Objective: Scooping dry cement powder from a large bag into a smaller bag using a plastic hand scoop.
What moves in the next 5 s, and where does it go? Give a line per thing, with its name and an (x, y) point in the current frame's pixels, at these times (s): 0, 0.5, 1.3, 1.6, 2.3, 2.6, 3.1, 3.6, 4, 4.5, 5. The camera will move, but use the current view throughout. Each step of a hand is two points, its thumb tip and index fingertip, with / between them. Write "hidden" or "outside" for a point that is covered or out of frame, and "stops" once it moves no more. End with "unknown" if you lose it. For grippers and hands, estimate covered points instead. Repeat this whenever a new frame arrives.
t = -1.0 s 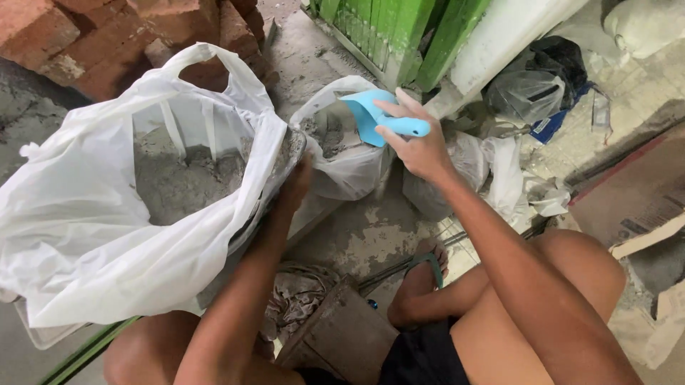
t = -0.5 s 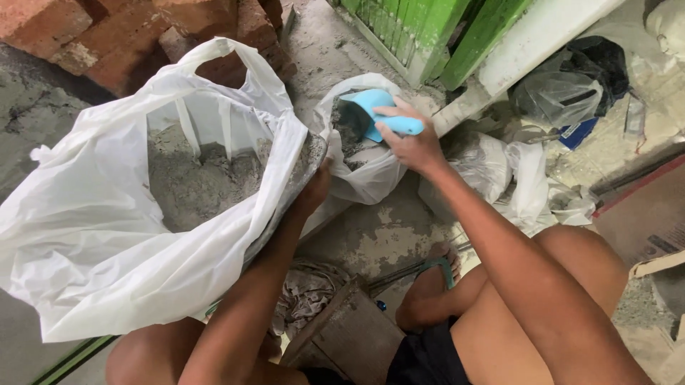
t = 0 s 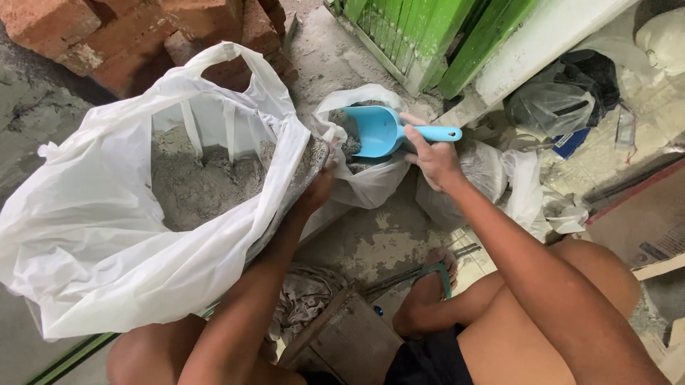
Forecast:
blue plastic hand scoop: (385, 132) (428, 124) (427, 79) (323, 133) (161, 231) (180, 228) (383, 72) (423, 77) (418, 64) (409, 92) (409, 140)
large white plastic bag of cement: (163, 201) (163, 201) (163, 201) (163, 201) (172, 208) (175, 213) (169, 211) (206, 178) (188, 181) (154, 211) (178, 207)
small white plastic bag of cement: (362, 152) (368, 154) (364, 169) stops
left hand: (340, 158)/(329, 146) (349, 165)/(343, 146) (335, 272)/(341, 234) (74, 223)/outside (47, 235)/(55, 210) (53, 236)/(35, 212) (290, 177)/(250, 150) (303, 164)/(304, 160) (307, 152)/(293, 143) (291, 162)/(286, 149) (395, 221)/(370, 194)
right hand: (405, 125)/(403, 114) (472, 125)/(460, 117) (520, 81)/(485, 75) (415, 120)/(379, 98) (194, 245)/(171, 201) (228, 255)/(195, 223) (466, 95)/(462, 57) (511, 93)/(508, 70) (498, 73)/(490, 70) (492, 104)/(488, 65) (418, 137)/(424, 111)

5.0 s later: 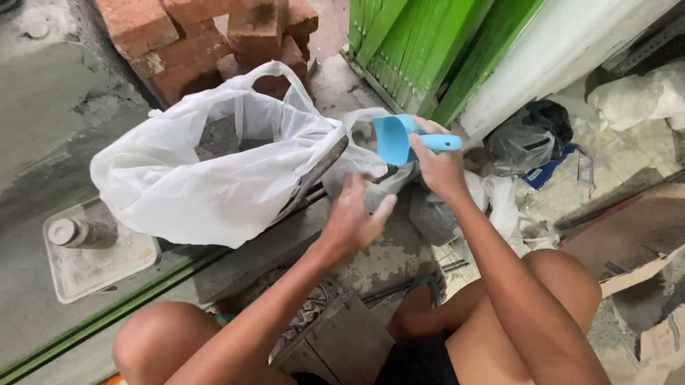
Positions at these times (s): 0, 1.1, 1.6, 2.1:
blue plastic hand scoop: (405, 139) (400, 142) (417, 138) (430, 101)
left hand: (392, 197)/(372, 177) (339, 174)/(330, 173) (350, 176)/(337, 179) (354, 213)/(356, 188)
right hand: (412, 135)/(417, 117) (423, 133)/(421, 127) (458, 132)/(449, 127) (491, 99)/(473, 94)

